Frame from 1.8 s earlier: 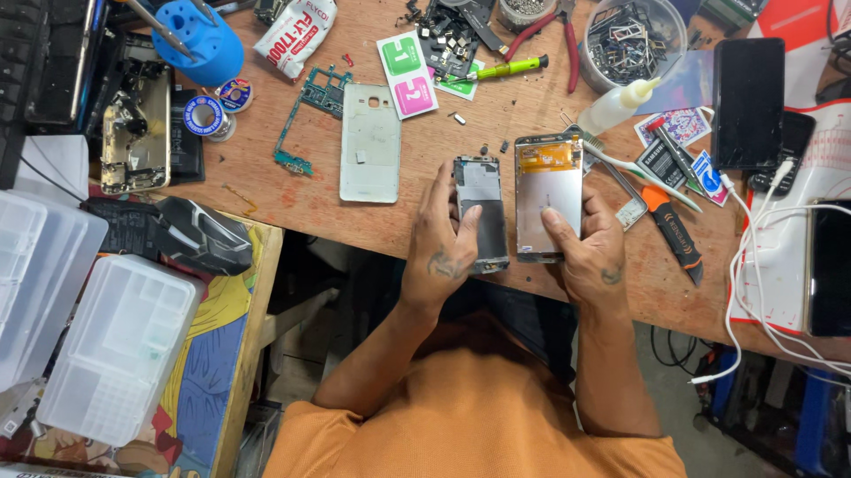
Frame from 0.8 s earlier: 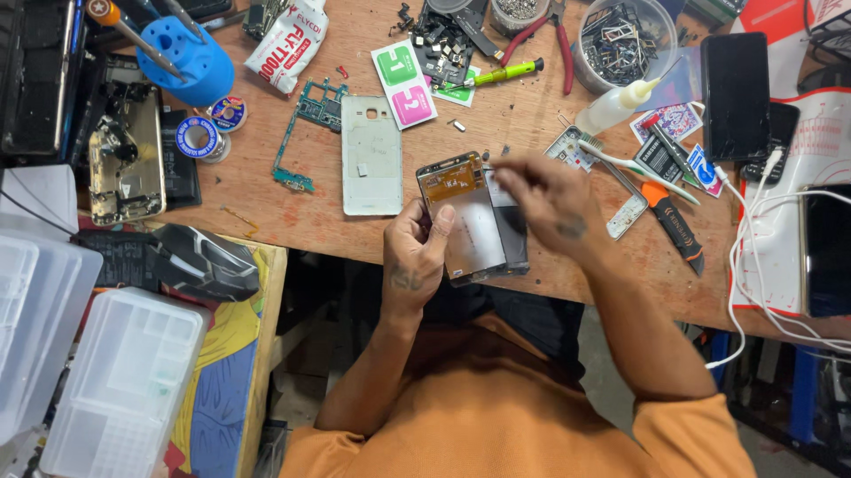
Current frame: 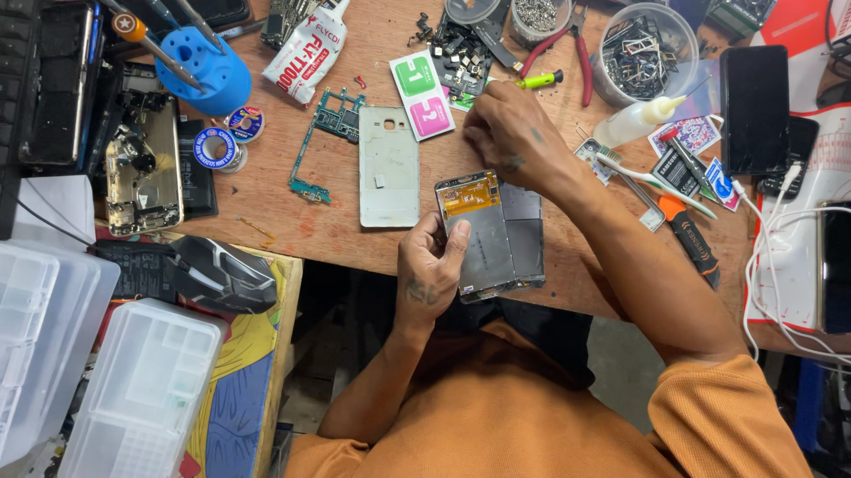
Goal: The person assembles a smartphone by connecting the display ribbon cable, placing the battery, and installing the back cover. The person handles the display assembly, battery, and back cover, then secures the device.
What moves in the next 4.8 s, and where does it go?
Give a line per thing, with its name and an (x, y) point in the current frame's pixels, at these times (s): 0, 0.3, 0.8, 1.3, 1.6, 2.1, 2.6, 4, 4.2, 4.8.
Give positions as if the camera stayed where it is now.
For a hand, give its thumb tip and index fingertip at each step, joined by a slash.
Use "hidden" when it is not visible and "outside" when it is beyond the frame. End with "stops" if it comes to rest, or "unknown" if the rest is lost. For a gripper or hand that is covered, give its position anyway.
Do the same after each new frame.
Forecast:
phone display panel with orange ribbon cable: (476, 235) (483, 244) (504, 253) (511, 263) (511, 265) (515, 270) (516, 270) (520, 281) (524, 289) (524, 289)
left hand: (467, 222)/(469, 234) (477, 229)/(479, 235) (500, 241)/(496, 251) (510, 248)/(505, 254) (507, 249)/(506, 251) (509, 253)/(508, 258) (513, 253)/(515, 253) (519, 262)/(521, 235) (525, 268)/(531, 239) (526, 269)/(530, 238)
right hand: (466, 130)/(473, 128) (512, 167)/(508, 162) (529, 198)/(528, 185) (536, 214)/(520, 189) (532, 211)/(519, 187) (536, 205)/(533, 178) (529, 209)/(527, 191) (541, 224)/(537, 207) (542, 233)/(541, 218) (548, 234)/(542, 220)

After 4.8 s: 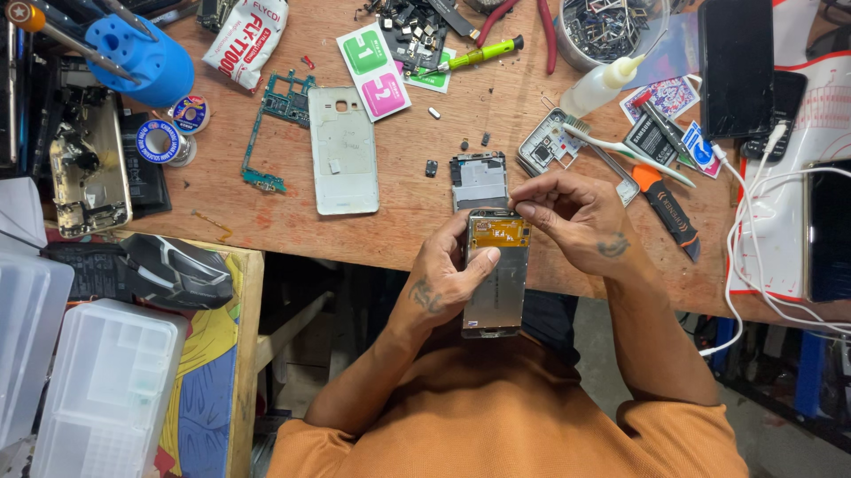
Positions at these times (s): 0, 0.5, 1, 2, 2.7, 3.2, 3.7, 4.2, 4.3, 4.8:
phone display panel with orange ribbon cable: (496, 274) (495, 271) (490, 270) (489, 277) (482, 277) (472, 268) stops
left hand: (497, 252)/(501, 220) (496, 248)/(499, 214) (493, 248)/(495, 209) (493, 254)/(495, 221) (486, 251)/(489, 218) (473, 244)/(475, 213) (469, 243)/(470, 216) stops
right hand: (520, 214)/(514, 199) (519, 212)/(513, 196) (507, 219)/(509, 197) (498, 217)/(500, 198) (520, 185)/(508, 178) (518, 177)/(513, 168) (531, 167)/(521, 156) (503, 171)/(507, 164) (502, 171)/(507, 164) (515, 167)/(510, 160)

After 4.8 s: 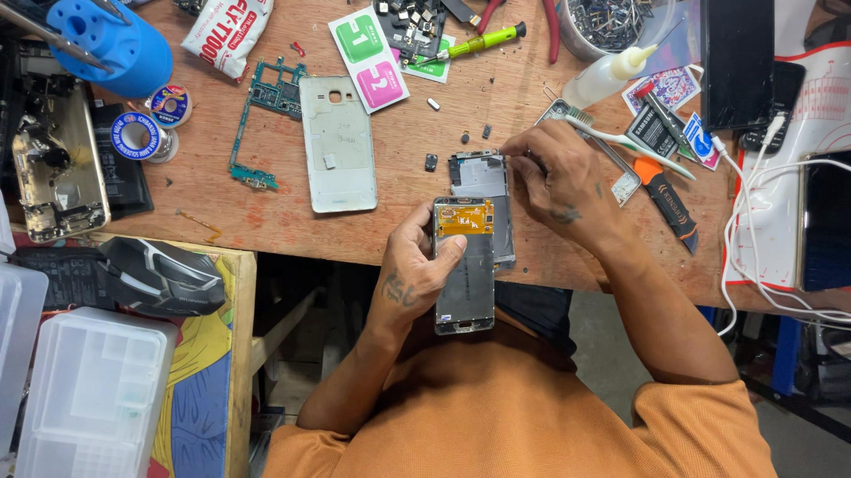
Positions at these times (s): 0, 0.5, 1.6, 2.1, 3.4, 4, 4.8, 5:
right hand: (515, 160)/(511, 153) (497, 166)/(504, 160) (508, 150)/(507, 142) (498, 161)/(497, 152) (487, 162)/(482, 151) (480, 160)/(483, 151) stops

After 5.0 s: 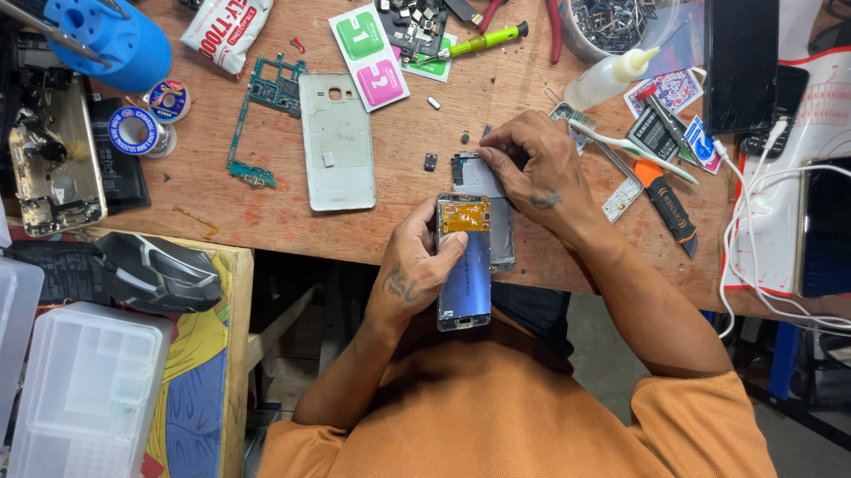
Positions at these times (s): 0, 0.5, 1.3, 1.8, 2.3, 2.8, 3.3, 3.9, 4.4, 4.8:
phone display panel with orange ribbon cable: (464, 262) (464, 262) (463, 259) (462, 259) (424, 231) (391, 217) (395, 219) (394, 218) (405, 227) (406, 230)
small white home button: (433, 102) (433, 102) (433, 102) (433, 102) (433, 102) (433, 102) hidden hidden (495, 286) (491, 294)
left hand: (465, 233)/(468, 206) (464, 234)/(468, 207) (465, 232)/(467, 209) (463, 231)/(465, 206) (417, 207)/(418, 180) (373, 194)/(371, 176) (381, 199)/(378, 188) (381, 198)/(376, 189) (392, 206)/(389, 194) (393, 209)/(389, 202)
right hand: (481, 152)/(485, 143) (481, 152)/(485, 143) (479, 150)/(488, 141) (489, 144)/(488, 138) (579, 153)/(581, 139) (487, 125)/(491, 116) (438, 98)/(444, 92) (501, 168)/(498, 168) (514, 276)/(500, 269) (515, 283)/(495, 277)

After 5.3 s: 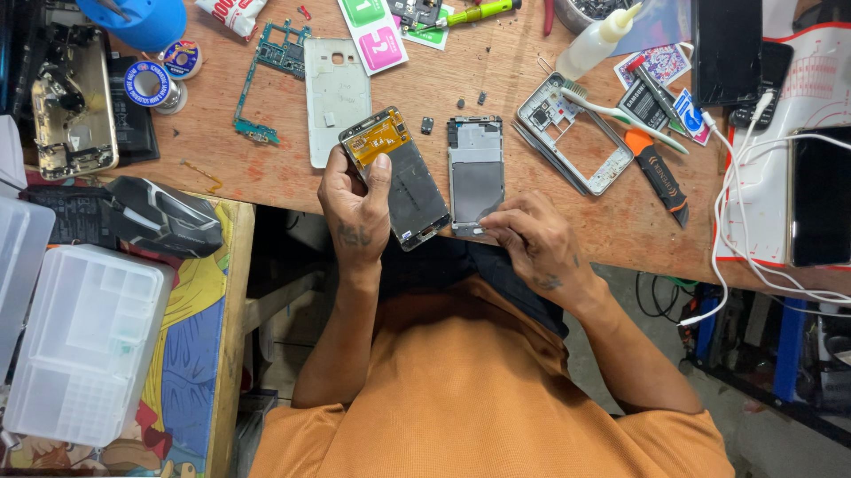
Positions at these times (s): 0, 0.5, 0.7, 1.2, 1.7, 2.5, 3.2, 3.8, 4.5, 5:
phone display panel with orange ribbon cable: (396, 178) (396, 179) (395, 179) (469, 181) (535, 166) (533, 164) (542, 153) (540, 131) (525, 126) (505, 137)
gray and black phone midframe plate: (476, 177) (476, 177) (476, 177) (476, 177) (476, 177) (477, 183) (474, 184) (459, 155) (460, 143) (470, 148)
left hand: (383, 155)/(383, 153) (385, 156)/(383, 152) (385, 155)/(383, 151) (459, 155)/(464, 139) (445, 188)/(436, 161) (460, 189)/(449, 154) (447, 171)/(471, 196) (424, 144)/(457, 153) (433, 148)/(461, 160) (452, 152)/(476, 171)
right hand: (494, 229)/(485, 220) (486, 234)/(487, 225) (486, 235)/(488, 226) (506, 195)/(498, 178) (548, 179)/(545, 169) (552, 177)/(547, 165) (564, 170)/(557, 156) (574, 132)/(534, 118) (533, 153)/(528, 107) (514, 159)/(512, 120)

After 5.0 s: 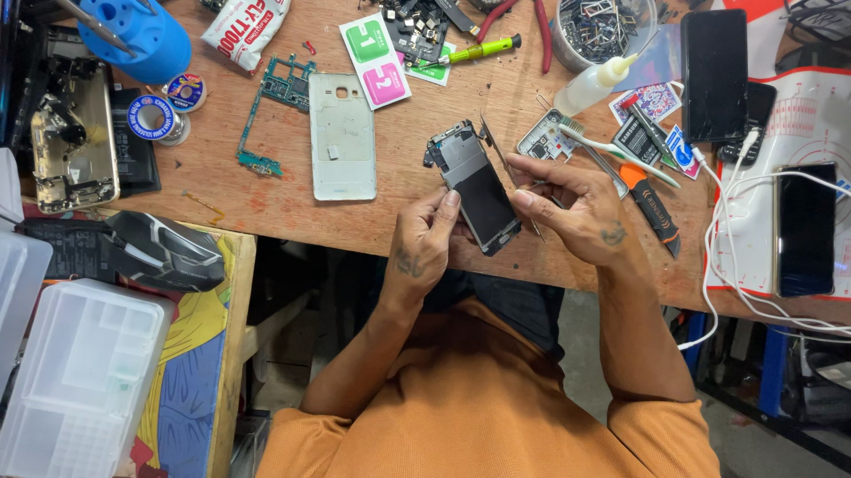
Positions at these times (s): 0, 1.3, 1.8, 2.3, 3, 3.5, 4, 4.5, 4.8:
phone display panel with orange ribbon cable: (508, 175) (508, 180) (503, 181) (490, 180) (487, 176) (482, 177) (474, 180) stops
left hand: (456, 191)/(479, 208) (471, 193)/(490, 205) (472, 196)/(486, 210) (470, 195)/(485, 206) (465, 197)/(479, 217) (470, 198)/(482, 205) (452, 186)/(471, 186) (478, 231)/(478, 176) (474, 237)/(476, 176)
right hand: (517, 199)/(514, 158) (520, 202)/(513, 168) (508, 209)/(506, 171) (491, 217)/(500, 166) (474, 226)/(496, 170) (473, 228)/(496, 172) (525, 210)/(514, 188) (528, 218)/(517, 188) (518, 245)/(520, 192)

